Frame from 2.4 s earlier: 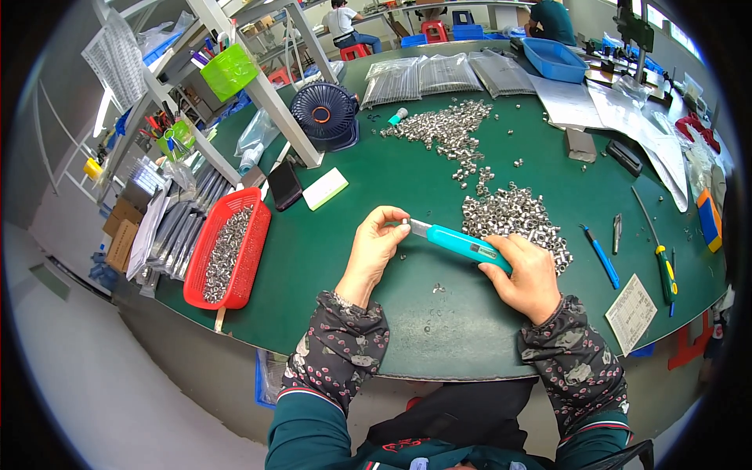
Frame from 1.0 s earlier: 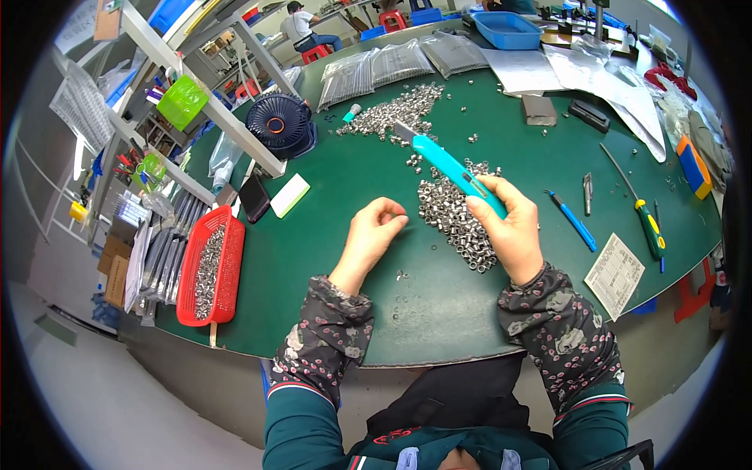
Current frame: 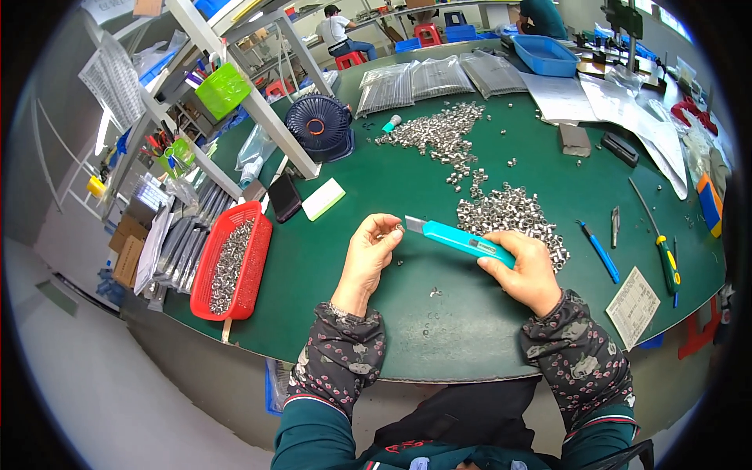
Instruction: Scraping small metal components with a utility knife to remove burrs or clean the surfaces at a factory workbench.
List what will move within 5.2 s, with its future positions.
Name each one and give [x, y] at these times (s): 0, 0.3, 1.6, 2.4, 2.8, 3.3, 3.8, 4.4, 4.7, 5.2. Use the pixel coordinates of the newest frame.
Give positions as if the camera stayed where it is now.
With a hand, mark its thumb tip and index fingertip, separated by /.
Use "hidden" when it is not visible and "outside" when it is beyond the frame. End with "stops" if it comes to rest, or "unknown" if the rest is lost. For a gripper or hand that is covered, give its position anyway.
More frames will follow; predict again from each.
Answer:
teal utility knife: [461, 240] [457, 248] [466, 232] [455, 250] [475, 220] [469, 227] [455, 247] [454, 251] [462, 237] [467, 227]
left hand: [400, 232]/[396, 223] [403, 233]/[399, 223] [389, 227]/[398, 224] [390, 227]/[400, 226] [386, 225]/[398, 229] [384, 225]/[394, 223] [381, 223]/[392, 224] [387, 223]/[398, 232] [384, 221]/[399, 237] [379, 221]/[393, 224]
right hand: [483, 263]/[488, 240] [481, 268]/[483, 246] [488, 258]/[493, 233] [481, 269]/[483, 246] [494, 249]/[499, 227] [490, 253]/[495, 230] [480, 269]/[482, 246] [480, 270]/[482, 247] [484, 263]/[489, 239] [495, 258]/[494, 230]

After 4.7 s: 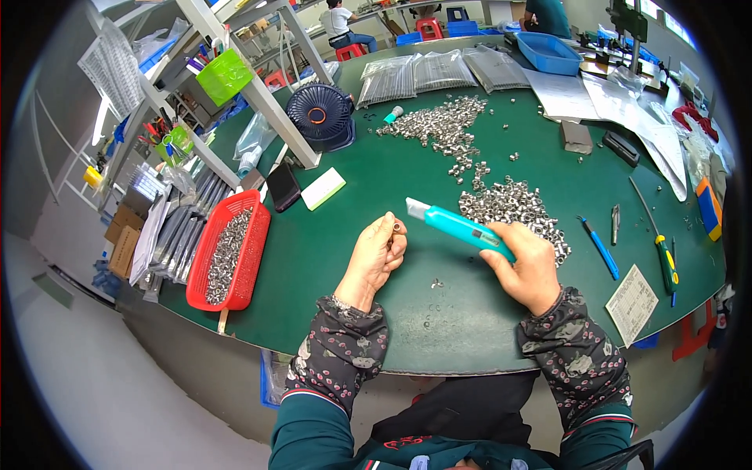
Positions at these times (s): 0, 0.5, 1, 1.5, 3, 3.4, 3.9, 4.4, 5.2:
teal utility knife: [464, 229] [470, 219] [460, 239] [456, 246] [454, 246] [471, 232] [468, 230] [459, 242] [499, 184]
left hand: [386, 211]/[400, 228] [381, 212]/[395, 215] [387, 216]/[396, 218] [390, 216]/[398, 226] [395, 216]/[391, 243] [386, 212]/[393, 234] [385, 216]/[394, 214] [389, 218]/[399, 218] [464, 232]/[457, 222]
right hand: [486, 256]/[491, 232] [497, 251]/[496, 222] [483, 260]/[488, 237] [480, 265]/[484, 243] [486, 261]/[487, 237] [497, 250]/[498, 223] [490, 252]/[495, 228] [484, 261]/[485, 239] [513, 218]/[520, 196]

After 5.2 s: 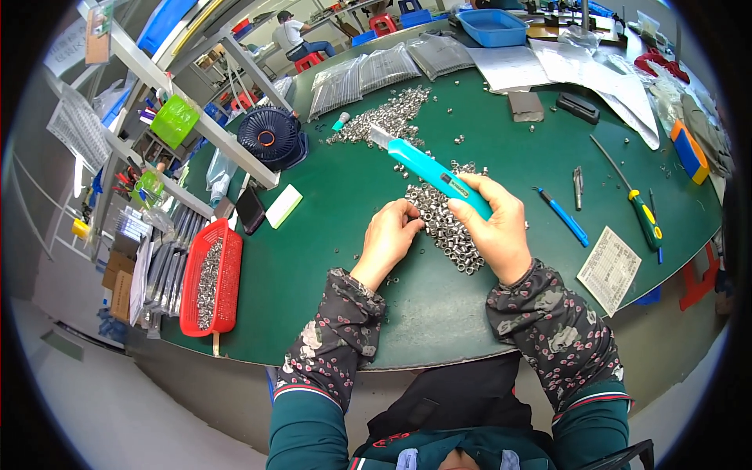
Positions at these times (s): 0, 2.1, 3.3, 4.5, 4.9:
teal utility knife: [434, 173] [404, 242] [399, 245] [405, 240] [407, 220]
left hand: [420, 225]/[411, 216] [343, 226]/[351, 235] [347, 228]/[346, 252] [343, 232]/[343, 226] [341, 228]/[347, 225]
right hand: [453, 204]/[460, 180] [434, 253]/[427, 230] [438, 254]/[426, 229] [432, 254]/[426, 239] [436, 245]/[429, 218]

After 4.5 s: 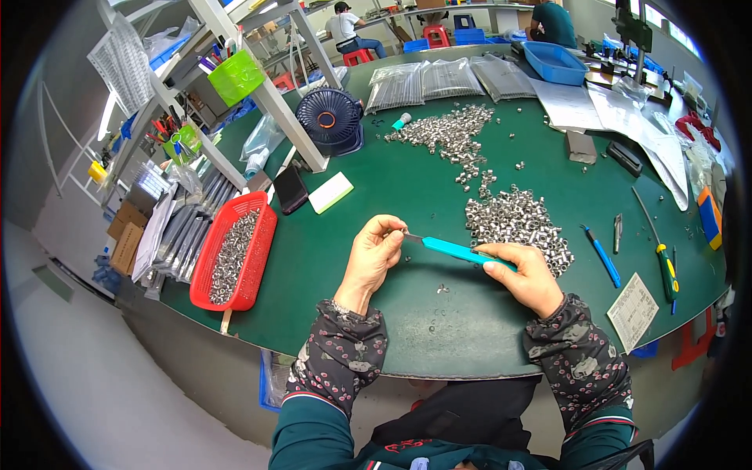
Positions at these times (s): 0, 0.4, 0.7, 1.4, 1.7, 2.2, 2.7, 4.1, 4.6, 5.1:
teal utility knife: [461, 251] [470, 232] [475, 221] [461, 247] [461, 249] [461, 247] [497, 199] [463, 248] [461, 248] hidden
left hand: [400, 231]/[400, 225] [397, 226]/[402, 225] [395, 224]/[401, 222] [399, 230]/[402, 222] [403, 233]/[407, 224] [398, 230]/[402, 224] [415, 232]/[413, 231] [395, 223]/[403, 223] stops
right hand: [485, 269]/[480, 253] [491, 262]/[492, 234] [503, 255]/[501, 229] [488, 269]/[488, 242] [487, 270]/[487, 242] [488, 268]/[487, 244] [514, 233]/[522, 206] [486, 268]/[485, 244] [487, 267]/[487, 244] unknown

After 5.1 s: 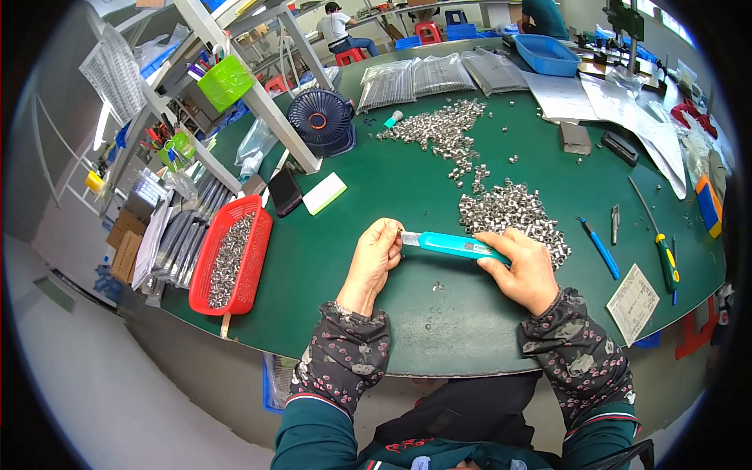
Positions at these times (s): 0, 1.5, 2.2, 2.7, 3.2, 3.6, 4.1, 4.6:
teal utility knife: hidden [461, 239] [457, 245] [459, 240] [467, 220] [468, 227] [455, 245] [457, 245]
left hand: [393, 220]/[400, 231] [391, 223]/[392, 218] [396, 230]/[395, 222] [397, 230]/[398, 222] [388, 222]/[393, 217] [386, 221]/[394, 215] [386, 222]/[398, 219] [394, 222]/[403, 225]

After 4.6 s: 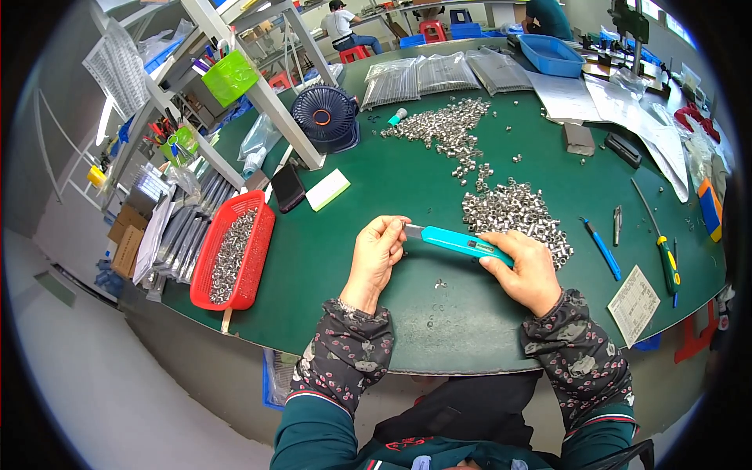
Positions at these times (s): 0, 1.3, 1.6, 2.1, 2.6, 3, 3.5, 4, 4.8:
teal utility knife: [459, 243] [455, 247] [458, 244] [465, 233] [461, 239] [461, 241] [460, 244] [459, 241] [472, 219]

